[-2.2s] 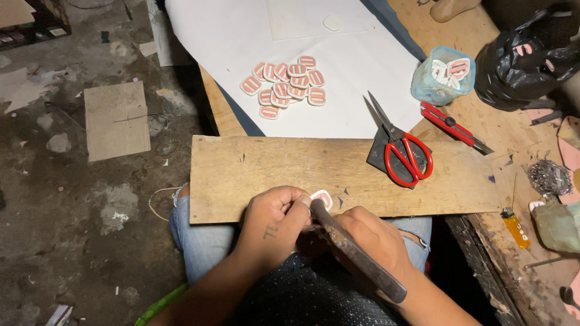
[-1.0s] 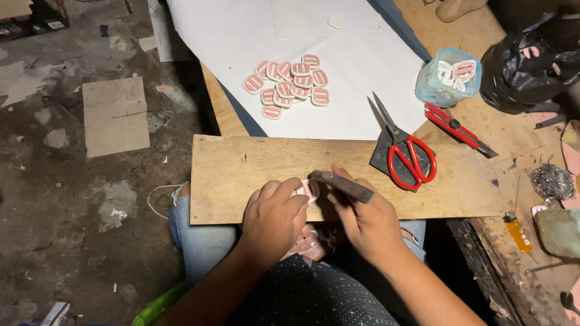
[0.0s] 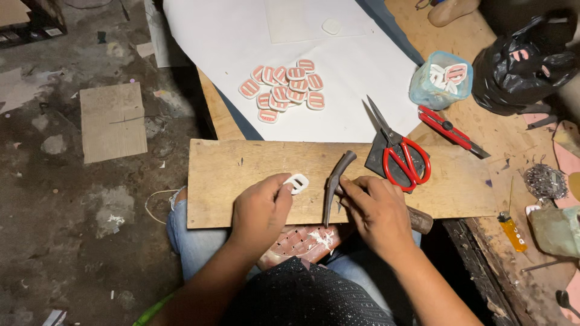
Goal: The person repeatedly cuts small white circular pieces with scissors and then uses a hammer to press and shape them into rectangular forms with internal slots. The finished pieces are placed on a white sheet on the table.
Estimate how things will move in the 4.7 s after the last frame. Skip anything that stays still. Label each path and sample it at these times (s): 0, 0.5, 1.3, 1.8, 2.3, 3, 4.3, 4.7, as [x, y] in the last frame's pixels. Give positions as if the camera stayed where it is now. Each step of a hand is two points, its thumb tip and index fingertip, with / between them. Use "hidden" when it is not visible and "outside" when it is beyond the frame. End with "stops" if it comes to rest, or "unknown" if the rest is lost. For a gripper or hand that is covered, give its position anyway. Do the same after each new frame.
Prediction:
red-handled scissors: [397, 146] [397, 146] [397, 146] [397, 146] [397, 146] [397, 146] [337, 228] [332, 228]
white and pink buckle piece: [296, 184] [312, 190] [426, 95] hidden hidden hidden hidden hidden
white and pink buckle piece: [315, 101] [315, 101] [315, 101] [315, 101] [315, 101] hidden [287, 161] [289, 164]
left hand: [290, 188]/[290, 176] [302, 194]/[307, 179] [292, 167]/[286, 168] [290, 170]/[284, 171] [293, 171]/[286, 172] [301, 165]/[291, 149] [281, 165]/[277, 154] [284, 167]/[280, 156]
right hand: [344, 203]/[341, 179] [338, 203]/[338, 182] [437, 106]/[431, 105] [410, 233]/[397, 217] [336, 216]/[348, 211] [319, 115]/[316, 121] [336, 249]/[328, 234] [335, 243]/[323, 239]

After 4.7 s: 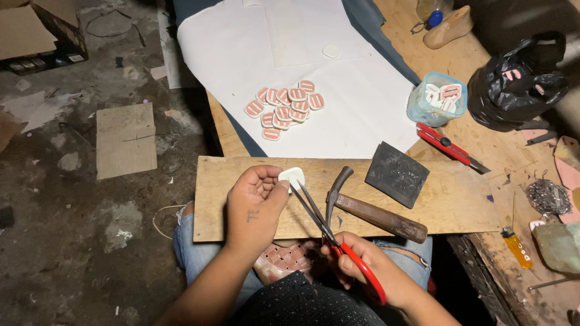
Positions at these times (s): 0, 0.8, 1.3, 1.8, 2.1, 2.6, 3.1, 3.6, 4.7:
white and pink buckle piece: [292, 179] [293, 183] [288, 183] [291, 193] [292, 191] [288, 181] [291, 191] stops
left hand: [287, 183]/[283, 172] [288, 187]/[284, 179] [281, 183]/[282, 172] [282, 187]/[289, 179] [282, 188]/[289, 178] [283, 189]/[282, 169] [276, 183]/[283, 186] [275, 182]/[287, 191] [278, 185]/[286, 177]
right hand: [337, 258]/[326, 254] [327, 263]/[321, 261] [334, 264]/[323, 263] [337, 262]/[328, 263] [334, 263]/[331, 260] [335, 268]/[333, 262] [337, 265]/[329, 263] [336, 264]/[336, 263] [340, 263]/[330, 264]

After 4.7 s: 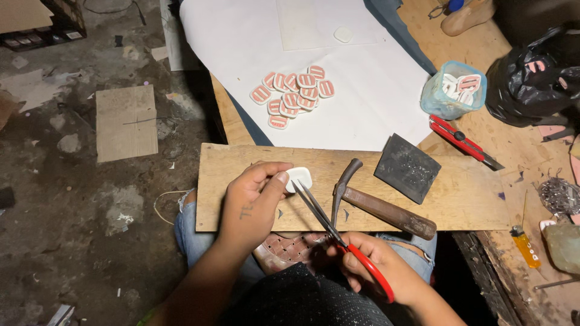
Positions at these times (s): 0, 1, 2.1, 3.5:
left hand: [283, 175]/[292, 167] [283, 178]/[290, 170] [286, 181]/[297, 179] [285, 179]/[296, 179]

